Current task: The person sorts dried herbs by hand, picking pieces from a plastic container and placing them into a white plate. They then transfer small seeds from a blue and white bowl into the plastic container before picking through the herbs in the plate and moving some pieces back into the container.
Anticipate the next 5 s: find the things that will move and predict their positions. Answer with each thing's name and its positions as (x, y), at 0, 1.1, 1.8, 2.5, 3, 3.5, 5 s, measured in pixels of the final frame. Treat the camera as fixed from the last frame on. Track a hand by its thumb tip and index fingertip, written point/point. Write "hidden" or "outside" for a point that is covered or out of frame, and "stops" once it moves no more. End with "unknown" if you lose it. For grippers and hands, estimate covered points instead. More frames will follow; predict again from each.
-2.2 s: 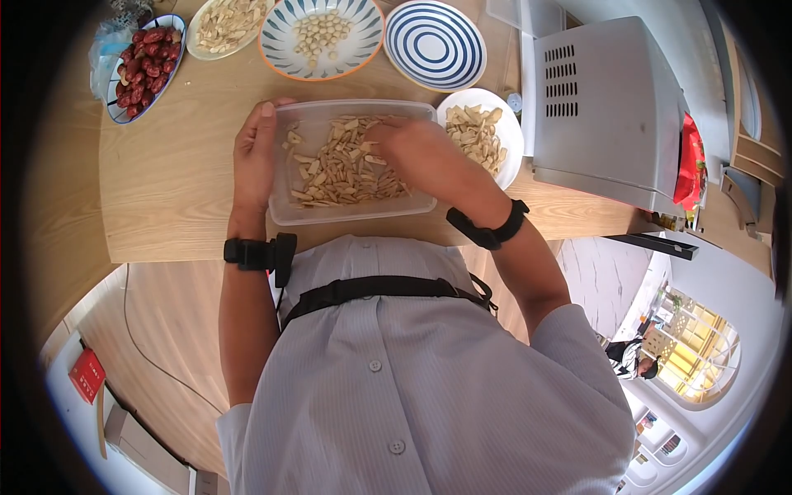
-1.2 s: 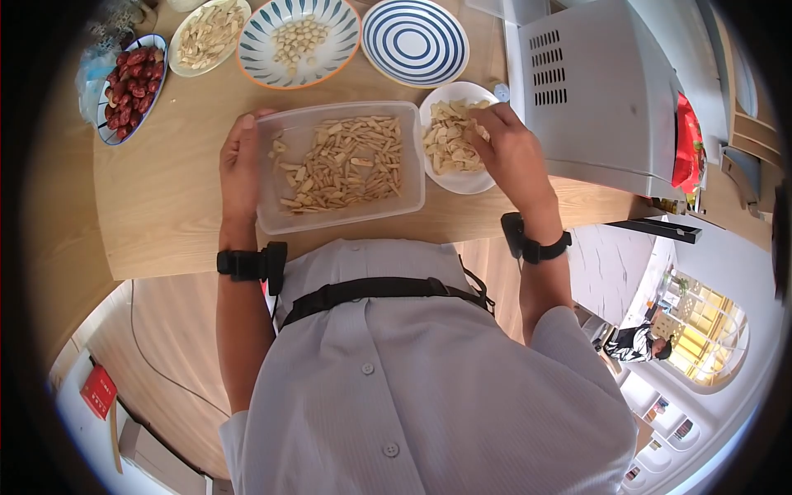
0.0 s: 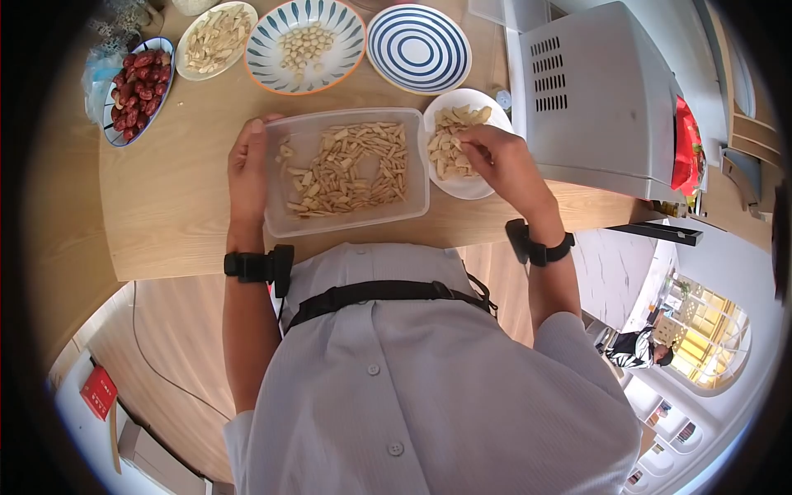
right hand: (468, 148)/(466, 140) (343, 154)/(334, 146) (331, 153)/(331, 152) (345, 151)/(341, 149) (363, 152)/(358, 147) (479, 143)/(475, 133) (338, 108)/(327, 90)

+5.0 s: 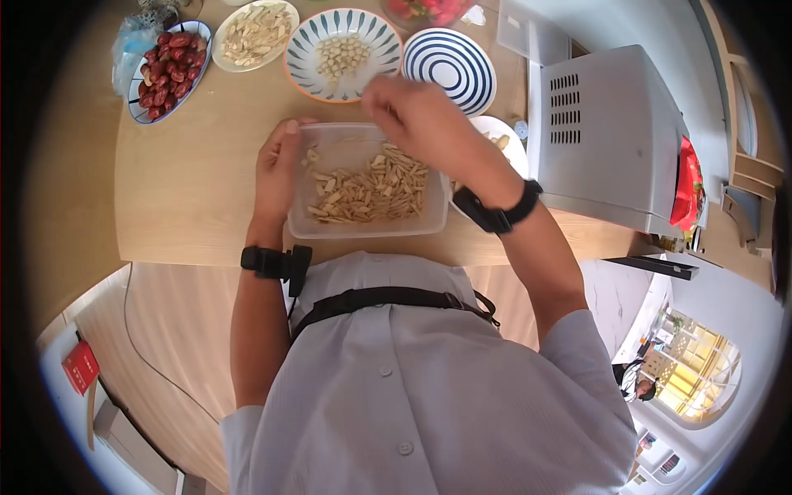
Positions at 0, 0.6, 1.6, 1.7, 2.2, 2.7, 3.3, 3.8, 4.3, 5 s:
small pale herb slice: hidden hidden hidden hidden hidden hidden hidden (436, 169) (497, 163) hidden
right hand: (375, 121)/(367, 102) (386, 189)/(378, 187) (406, 180)/(398, 175) (405, 181)/(400, 178) (408, 181)/(400, 176) (406, 177)/(391, 169) (400, 188)/(396, 185) (447, 171)/(448, 167) (500, 168)/(501, 155) (380, 168)/(375, 161)

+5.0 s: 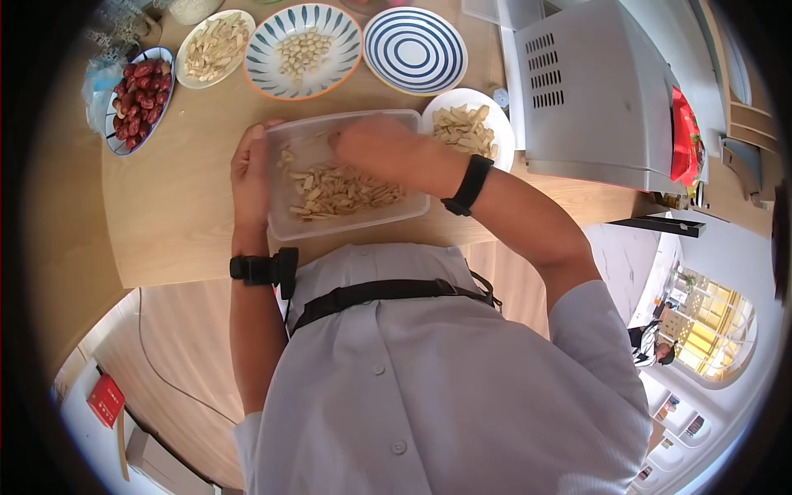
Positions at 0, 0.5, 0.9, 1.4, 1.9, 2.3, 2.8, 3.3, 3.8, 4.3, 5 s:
small pale herb slice: hidden hidden hidden (354, 153) (420, 128) hidden hidden hidden hidden hidden hidden
right hand: (355, 157)/(350, 151) (355, 158)/(347, 151) (369, 159)/(351, 155) (366, 153)/(356, 146) (424, 138)/(422, 124) (450, 141)/(441, 127) (362, 163)/(359, 158) (367, 167)/(359, 161) (389, 155)/(378, 147) (395, 172)/(374, 161) (312, 205)/(304, 206)

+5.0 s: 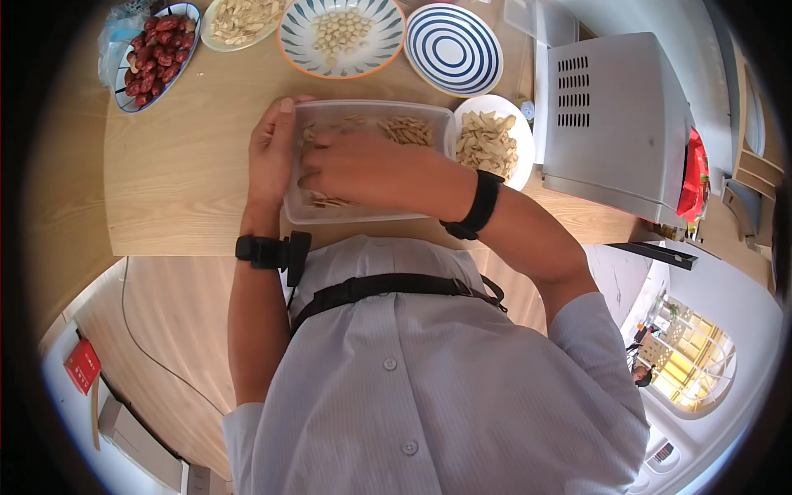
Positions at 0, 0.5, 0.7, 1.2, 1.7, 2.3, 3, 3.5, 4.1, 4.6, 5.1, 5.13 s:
bunch of dried herb slices: hidden hidden hidden hidden (334, 202) (323, 195) (330, 193) (344, 172) (406, 145) (514, 143) hidden hidden
right hand: (332, 191)/(323, 190) (335, 201)/(329, 199) (336, 198)/(335, 196) (351, 203)/(341, 201) (350, 202)/(331, 204) (337, 192)/(321, 194) (343, 194)/(326, 196) (359, 166)/(342, 171) (423, 144)/(405, 139) (512, 145)/(508, 132) (540, 135)/(539, 124) (527, 137)/(525, 124)

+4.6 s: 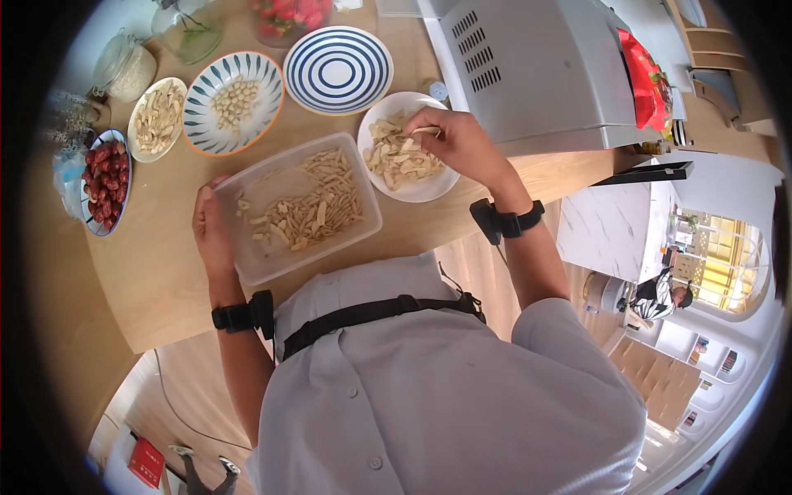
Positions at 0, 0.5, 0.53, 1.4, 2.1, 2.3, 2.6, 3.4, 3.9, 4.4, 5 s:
right hand: (419, 137)/(409, 127) (437, 116)/(430, 106) (421, 125)/(413, 114) (320, 217)/(306, 217) (319, 219)/(311, 218) (319, 222)/(313, 219) (314, 221)/(313, 215) (319, 205)/(293, 199) (291, 236)/(278, 237) (282, 250)/(279, 248) (297, 231)/(282, 229)

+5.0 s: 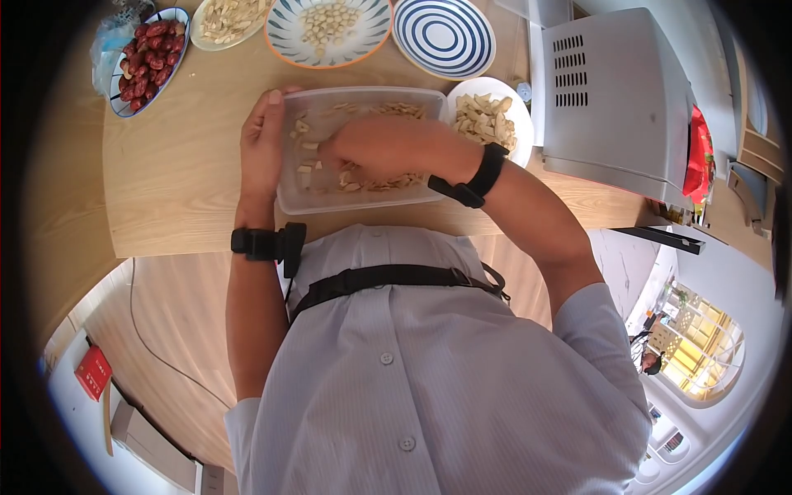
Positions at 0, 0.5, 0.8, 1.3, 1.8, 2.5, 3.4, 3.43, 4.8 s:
bunch of flat dried herb slices: hidden (347, 157) (356, 157) (367, 152) (371, 150) (372, 154) (427, 152) (433, 150) hidden
right hand: (356, 172)/(340, 164) (361, 157)/(343, 156) (360, 151)/(347, 150) (356, 142)/(351, 142) (353, 139)/(359, 139) (363, 143)/(359, 146) (429, 139)/(419, 141) (439, 136)/(429, 136) (365, 158)/(363, 154)

